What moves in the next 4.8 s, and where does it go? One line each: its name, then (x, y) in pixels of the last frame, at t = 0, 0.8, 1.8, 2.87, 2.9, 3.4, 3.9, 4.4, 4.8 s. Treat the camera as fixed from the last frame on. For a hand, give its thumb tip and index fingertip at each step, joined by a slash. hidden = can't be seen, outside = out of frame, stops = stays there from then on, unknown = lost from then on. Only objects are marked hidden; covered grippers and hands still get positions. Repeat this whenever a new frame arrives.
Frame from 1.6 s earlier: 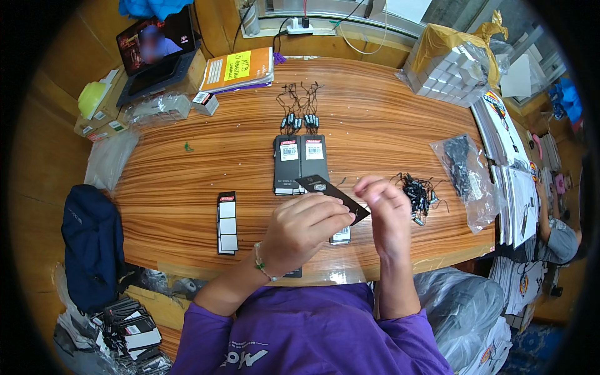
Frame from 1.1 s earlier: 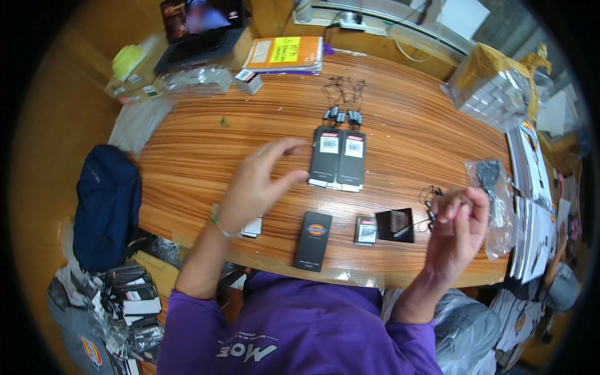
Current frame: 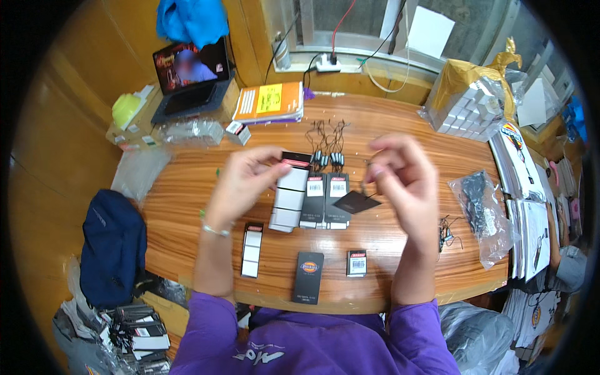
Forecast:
black hang tag with barcode card and cord: (356, 202) (385, 218) hidden (363, 197) (364, 191) (351, 197) (331, 197) (330, 202) (324, 194)
white label strip with black top: (291, 191) (284, 194) (308, 193) (326, 185) (328, 184) hidden hidden hidden hidden
white label strip with black top: (288, 196) (241, 208) stops
left hand: (285, 169)/(287, 160) (278, 168)/(277, 153) (318, 172)/(320, 160) (324, 191)/(329, 186) (323, 189)/(329, 183) (331, 188)/(327, 174) (323, 174)/(319, 167) (319, 172)/(318, 170) (316, 172)/(317, 174)
right hand: (379, 169)/(374, 149) (405, 168)/(405, 138) (338, 168)/(338, 153) (423, 135)/(417, 131) (425, 134)/(418, 129) (429, 138)/(422, 132) (381, 150)/(371, 145) (339, 175)/(345, 145) (335, 176)/(345, 144)

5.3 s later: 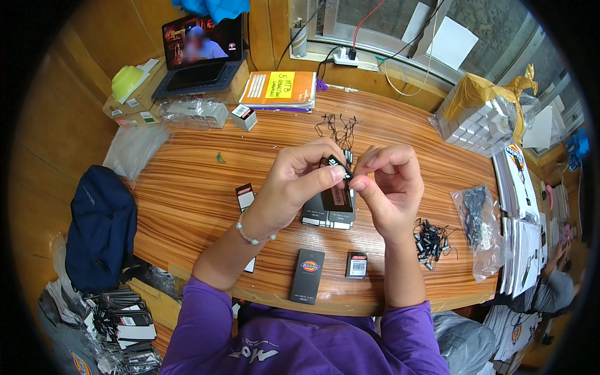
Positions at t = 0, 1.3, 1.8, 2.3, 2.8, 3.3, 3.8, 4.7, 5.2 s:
black hang tag with barcode card and cord: (337, 198) (333, 205) (350, 199) (333, 180) (313, 186) (321, 195) stops
black logo hang tag: (307, 276) (307, 276) (307, 276) (307, 276) (307, 276) (307, 276) (307, 276) (310, 275) (333, 283)
small barcode card: (356, 265) (356, 265) (356, 265) (356, 265) (356, 265) (356, 265) (356, 265) (358, 264) (333, 279)
left hand: (339, 175)/(344, 179) (341, 177)/(343, 182) (345, 154)/(331, 138) (345, 163)/(339, 149) (325, 165)/(325, 157) (326, 180)/(322, 167) (302, 202)/(296, 178) (304, 274)/(306, 248) (310, 280)/(312, 266)
right hand: (351, 183)/(371, 162) (346, 177)/(350, 177) (361, 146)/(356, 154) (372, 139)/(360, 134) (397, 99)/(388, 95) (354, 78)/(347, 80) (332, 104)/(328, 108) (361, 268)/(365, 252) (333, 282)/(339, 266)

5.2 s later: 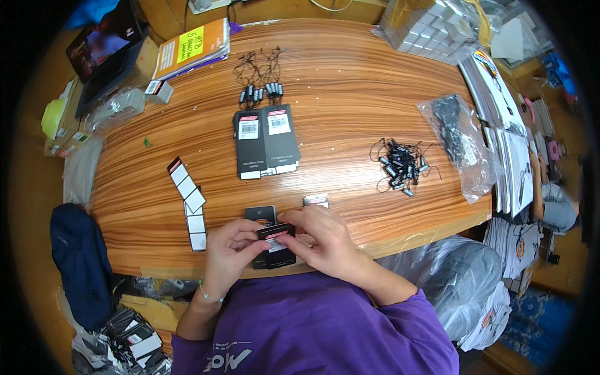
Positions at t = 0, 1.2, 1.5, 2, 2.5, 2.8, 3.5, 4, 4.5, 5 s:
black logo hang tag: (278, 246) (359, 236) (347, 245) (312, 193) (309, 193) (309, 189) (307, 188) (309, 190) (280, 163) (276, 180)
small barcode card: (277, 240) (363, 231) (352, 241) (311, 192) (307, 192) (306, 192) (303, 189) hidden hidden hidden
black cord with plastic seal: hidden (346, 179) (356, 204) (347, 180) (327, 189) (316, 194) hidden hidden (322, 183) (338, 185)
left hand: (263, 242)/(260, 227) (357, 225)/(363, 217) (346, 235)/(350, 227) (305, 190)/(305, 179) (307, 192)/(305, 185) (306, 195)/(305, 190) (306, 191)/(305, 186) (307, 202)/(303, 197) (299, 204)/(309, 194) (295, 208)/(301, 198)
right hand: (286, 240)/(286, 220) (368, 197)/(373, 186) (413, 162)/(415, 152) (356, 187)/(355, 180) (330, 200)/(335, 180) (330, 193)/(334, 175) (323, 189)/(329, 176) (321, 190)/(330, 174) (328, 185)/(327, 171) (389, 157)/(383, 156)

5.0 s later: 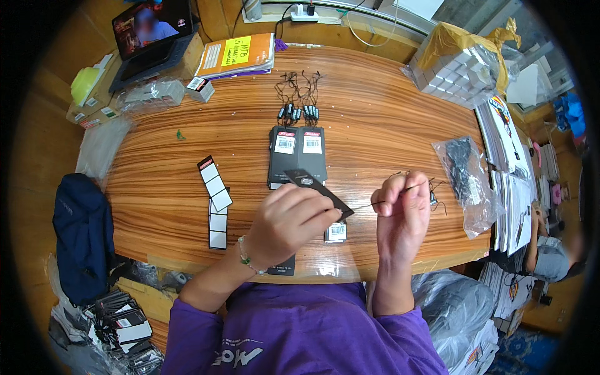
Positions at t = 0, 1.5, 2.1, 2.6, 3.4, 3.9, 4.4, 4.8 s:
white label strip with black top: (215, 184) (242, 167) (286, 162) (281, 157) (276, 152) (282, 160) hidden hidden
black logo hang tag: (319, 192) (310, 154) (317, 184) (292, 198) (299, 178) (327, 210) (297, 184) (289, 178)
black cord with plastic seal: (367, 205) (305, 138) (306, 159) (307, 177) (324, 129) (319, 168) (307, 173) (296, 164)
left hand: (325, 220)/(333, 213) (240, 172)/(230, 138) (278, 184)/(285, 146) (263, 179)/(301, 152) (251, 173)/(268, 161) (281, 175)/(282, 167) (292, 173)/(289, 166) (301, 186)/(281, 165)
right hand: (412, 187)/(408, 186) (313, 153)/(301, 128) (308, 149)/(310, 126) (310, 144)/(309, 117) (376, 99)/(370, 100) (378, 127)/(361, 122) (384, 110)/(371, 108) (400, 118)/(387, 112)

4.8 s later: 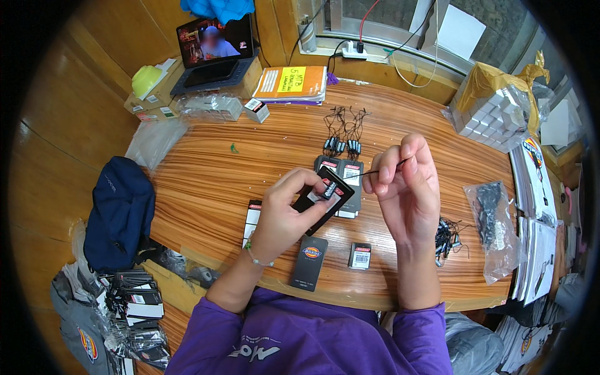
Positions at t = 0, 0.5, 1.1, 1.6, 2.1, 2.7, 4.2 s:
black logo hang tag: (323, 200) (327, 192) (330, 206) (328, 207) (324, 235) (321, 232) (347, 188)
small barcode card: (329, 192) (332, 190) hidden hidden hidden hidden (350, 175)
black cord with plastic seal: (331, 189) (328, 187) (321, 192) (322, 196) (319, 214) (319, 174) (366, 138)
left hand: (334, 210)/(319, 189) (327, 194)/(319, 182) (319, 198)/(317, 181) (318, 203)/(316, 189) (313, 217)/(312, 203) (313, 180)/(309, 156) (350, 169)/(349, 161)
right hand: (416, 158)/(407, 153) (390, 171)/(382, 158) (344, 190)/(345, 175) (340, 196)/(344, 184) (330, 217)/(338, 200) (328, 179)/(325, 190) (386, 83)/(377, 87)

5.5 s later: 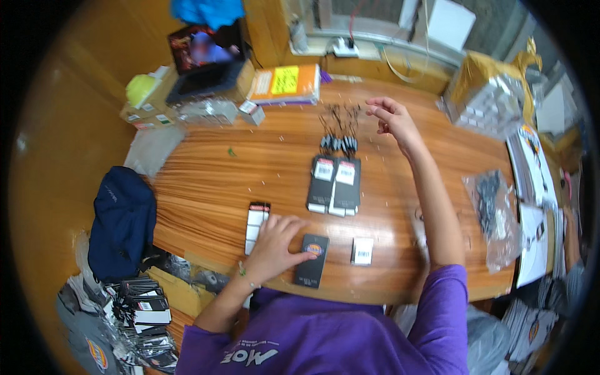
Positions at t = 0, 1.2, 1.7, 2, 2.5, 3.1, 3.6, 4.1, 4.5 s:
black logo hang tag: (311, 261) (334, 266) (344, 269) (385, 269) (384, 281) (375, 236) (378, 232) (381, 234) (386, 238)
small barcode card: (362, 250) (335, 260) (345, 267) (386, 269) (388, 280) (377, 233) (377, 233) hidden hidden
black cord with plastic seal: hidden hidden (437, 221) (423, 241) (409, 259) (381, 250) (377, 245) (380, 252) (383, 247)
left hand: (310, 256)/(304, 219) (324, 260)/(325, 243) (335, 263)/(339, 259) (383, 262)/(388, 255) (387, 273)/(390, 268) (370, 231)/(370, 222) (372, 239)/(369, 232) (370, 253)/(373, 246) (372, 252)/(373, 244)
right hand: (372, 111)/(368, 105) (342, 262)/(350, 243) (433, 221)/(442, 221) (435, 232)/(441, 223) (455, 225)/(455, 217) (393, 240)/(394, 238) (383, 238)/(387, 239) (387, 243)/(386, 246) (384, 244)/(387, 247)

